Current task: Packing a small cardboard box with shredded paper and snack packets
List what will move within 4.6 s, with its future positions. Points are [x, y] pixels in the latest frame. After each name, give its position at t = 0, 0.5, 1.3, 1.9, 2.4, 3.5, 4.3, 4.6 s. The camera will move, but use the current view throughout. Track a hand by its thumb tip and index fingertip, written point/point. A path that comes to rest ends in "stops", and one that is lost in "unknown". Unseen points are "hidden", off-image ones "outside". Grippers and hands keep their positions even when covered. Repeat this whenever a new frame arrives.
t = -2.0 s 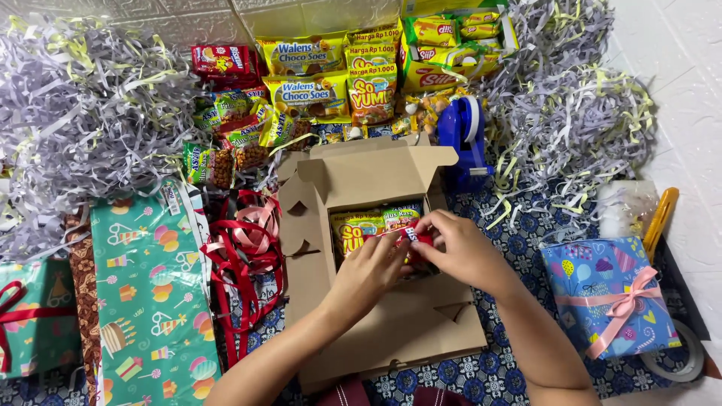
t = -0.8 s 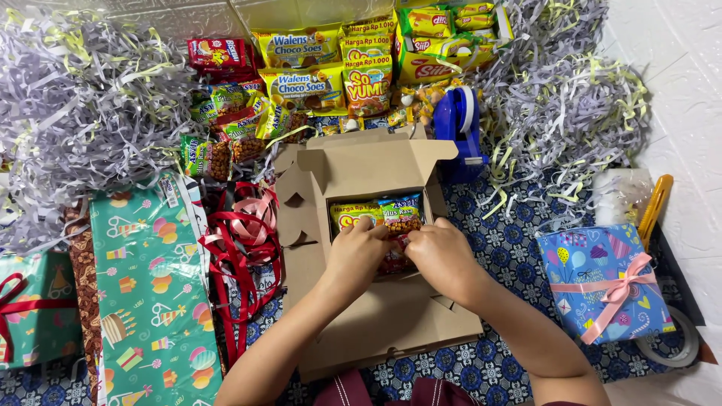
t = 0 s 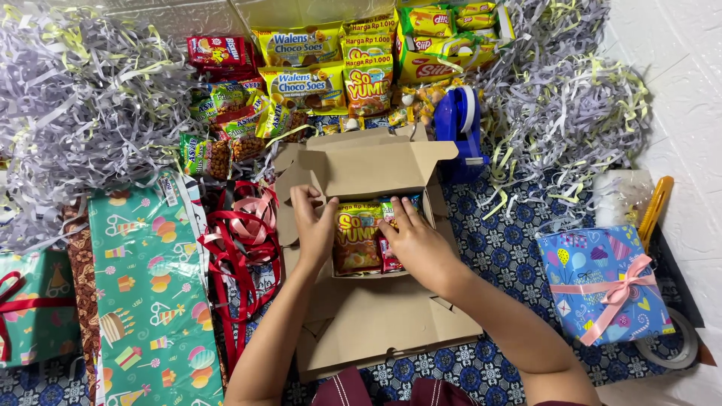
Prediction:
red snack packet: [391, 255] [400, 229] stops
green Assyk nut snack packet: [402, 211] [380, 199] stops
yellow-green Siip snack packet: [476, 9] [476, 9] outside [366, 256] [360, 265] [367, 242] stops
bunch of yellow-wrapped candies: [419, 101] [419, 101] [419, 101] [419, 101] [419, 101] hidden [425, 83] [446, 66]
left hand: [336, 202]/[319, 196] [328, 204]/[318, 183] [330, 204]/[320, 180] [326, 202]/[318, 181] [326, 204]/[316, 184] [320, 196]/[309, 177] [323, 200]/[311, 177] [324, 200]/[312, 177]
right hand: [391, 251]/[383, 222] [424, 135]/[421, 130] outside [367, 248]/[353, 237] [354, 259]/[348, 248] [418, 115]/[398, 97] [428, 79]/[431, 74] [459, 66]/[458, 57]

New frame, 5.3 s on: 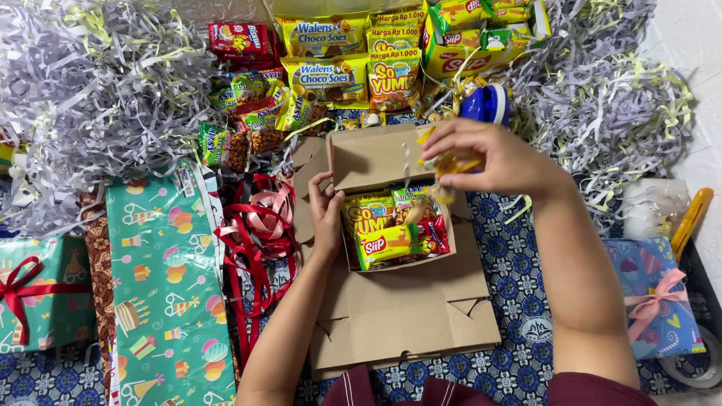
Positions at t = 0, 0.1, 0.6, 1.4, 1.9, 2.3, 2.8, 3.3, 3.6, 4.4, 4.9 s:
bunch of yellow-wrapped candies: [440, 175] [415, 195] [402, 214] stops
strip of shredded paper: [406, 164] [377, 187] [355, 184] [355, 184] [355, 184] [354, 183] [488, 145] hidden hidden hidden hidden
left hand: [343, 192]/[332, 172] [340, 193]/[329, 173] [341, 192]/[328, 172] [339, 193]/[328, 173] [339, 192]/[327, 172] [339, 193]/[328, 172] [338, 192]/[326, 172] [355, 213]/[336, 166] [354, 226]/[340, 167] [345, 218]/[331, 178] [344, 218]/[330, 178]
right hand: [444, 182]/[425, 159] [431, 205]/[411, 184] [423, 218]/[405, 215] [417, 215]/[412, 221] [419, 231]/[406, 230] [401, 230]/[400, 232] [524, 128]/[526, 123] [605, 137]/[628, 133] [605, 114]/[653, 100] [512, 111]/[518, 107] [510, 94]/[509, 78]

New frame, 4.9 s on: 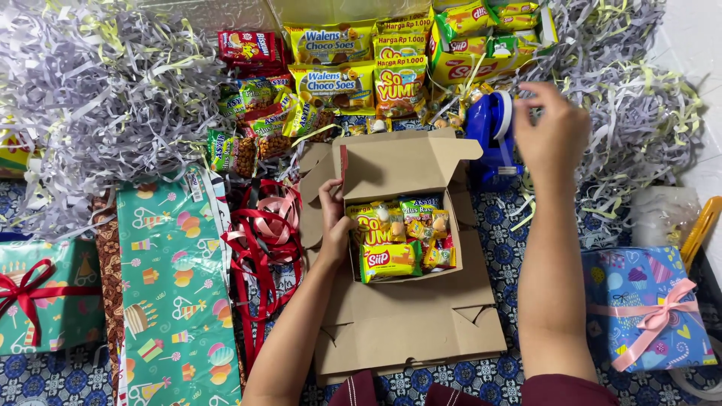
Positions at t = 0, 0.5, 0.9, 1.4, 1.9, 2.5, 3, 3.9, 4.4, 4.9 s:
yellow-green Siip snack packet: [390, 261] [390, 261] [390, 261] [390, 261] [390, 261] [390, 261] [390, 261] [391, 271] [390, 276] [385, 274]
small yellow-wrapped candies: [379, 125] [379, 125] [379, 125] [379, 125] [363, 127] [373, 139] [387, 156] [434, 264] [432, 268] [431, 272]
left hand: [352, 224]/[339, 184] [343, 226]/[329, 189] [343, 224]/[329, 186] [344, 222]/[329, 186] [343, 221]/[328, 185] [344, 223]/[332, 187] [345, 219]/[330, 184] [350, 210]/[341, 183] stops
right hand: [522, 101]/[521, 86] [416, 126]/[408, 118] [418, 104]/[416, 104] [405, 119]/[422, 88] [373, 129]/[365, 118] [351, 132]/[352, 133] [383, 152]/[383, 157] [437, 267]/[410, 261] [417, 266]/[403, 263] [450, 191]/[447, 191]

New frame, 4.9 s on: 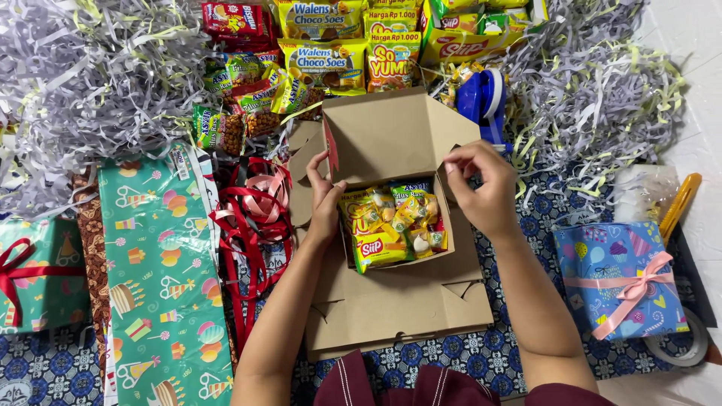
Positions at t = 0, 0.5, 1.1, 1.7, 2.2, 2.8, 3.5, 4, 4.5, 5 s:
left hand: [342, 184]/[325, 153] [354, 201]/[331, 158] [348, 215]/[334, 167] [348, 215]/[333, 170] [347, 214]/[335, 169] [351, 213]/[337, 169] [342, 196]/[336, 169] [321, 202]/[340, 187] [339, 242]/[375, 204] [338, 230]/[372, 205]
right hand: [447, 164]/[444, 162] [371, 262]/[369, 262] [386, 244]/[373, 257] [377, 264]/[373, 257] [397, 249]/[395, 251] [415, 222]/[404, 227] [426, 210]/[419, 206] [441, 214]/[408, 205] [462, 224]/[419, 213] [458, 208]/[420, 203]

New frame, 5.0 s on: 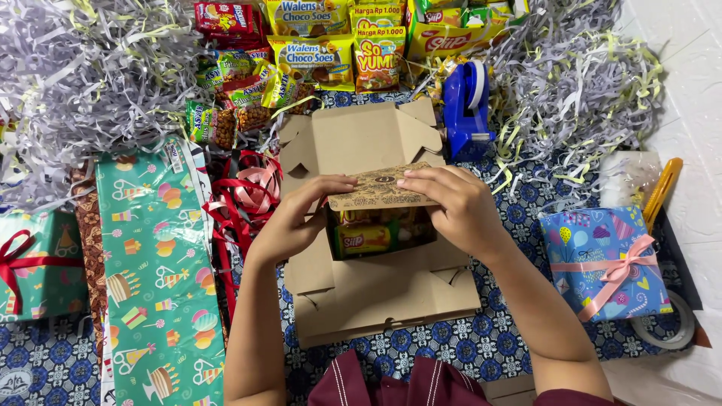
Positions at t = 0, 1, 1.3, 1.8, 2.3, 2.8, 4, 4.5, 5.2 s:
small patterned cardboard box: [380, 205] [375, 182] [377, 181] [376, 180] [377, 180] [376, 179] [376, 179] [376, 175] [377, 172]
left hand: [322, 215]/[353, 189] [351, 233]/[375, 195] [372, 226]/[370, 200] [374, 220]/[368, 199] [375, 225]/[365, 202] [370, 219]/[364, 205] [368, 214]/[366, 213] [363, 212]/[347, 192] [369, 212]/[320, 155]
right hand: [437, 191]/[399, 185] [401, 215]/[384, 199] [394, 223]/[394, 202] [396, 214]/[401, 204] [403, 211]/[406, 206] [397, 221]/[404, 202] [401, 214]/[394, 202] [398, 208]/[394, 200] [414, 207]/[423, 152]

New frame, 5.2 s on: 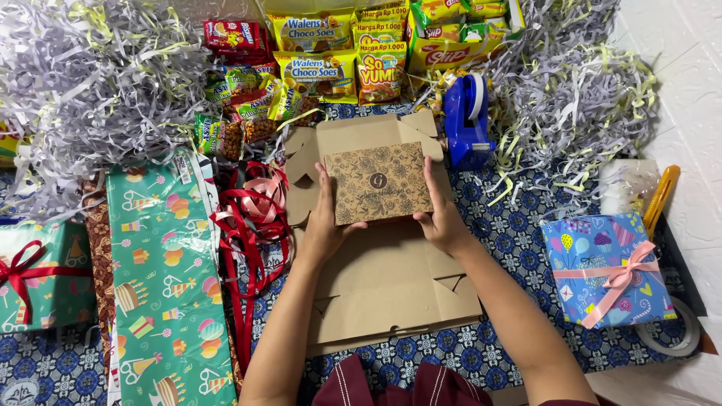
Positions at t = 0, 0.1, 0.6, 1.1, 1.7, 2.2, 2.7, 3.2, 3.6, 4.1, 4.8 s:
small patterned cardboard box: [378, 183] [378, 183] [377, 182] [373, 180] [367, 178] [367, 166] stops
left hand: [370, 222]/[323, 166] [370, 223]/[322, 166] [340, 206]/[325, 166] [319, 198]/[331, 192] [379, 234]/[338, 192] [365, 214]/[343, 176] [378, 234]/[343, 177] [377, 232]/[343, 187] [377, 233]/[359, 194] [378, 231]/[353, 200] [376, 231]/[356, 192]
right hand: [415, 217]/[424, 162] [413, 214]/[422, 162] [417, 209]/[424, 164] [423, 209]/[412, 178] [413, 198]/[405, 193] [415, 196]/[393, 193] [409, 202]/[376, 198] [400, 200]/[403, 183] [405, 183]/[404, 179] [406, 197]/[387, 209] [410, 181]/[396, 179]

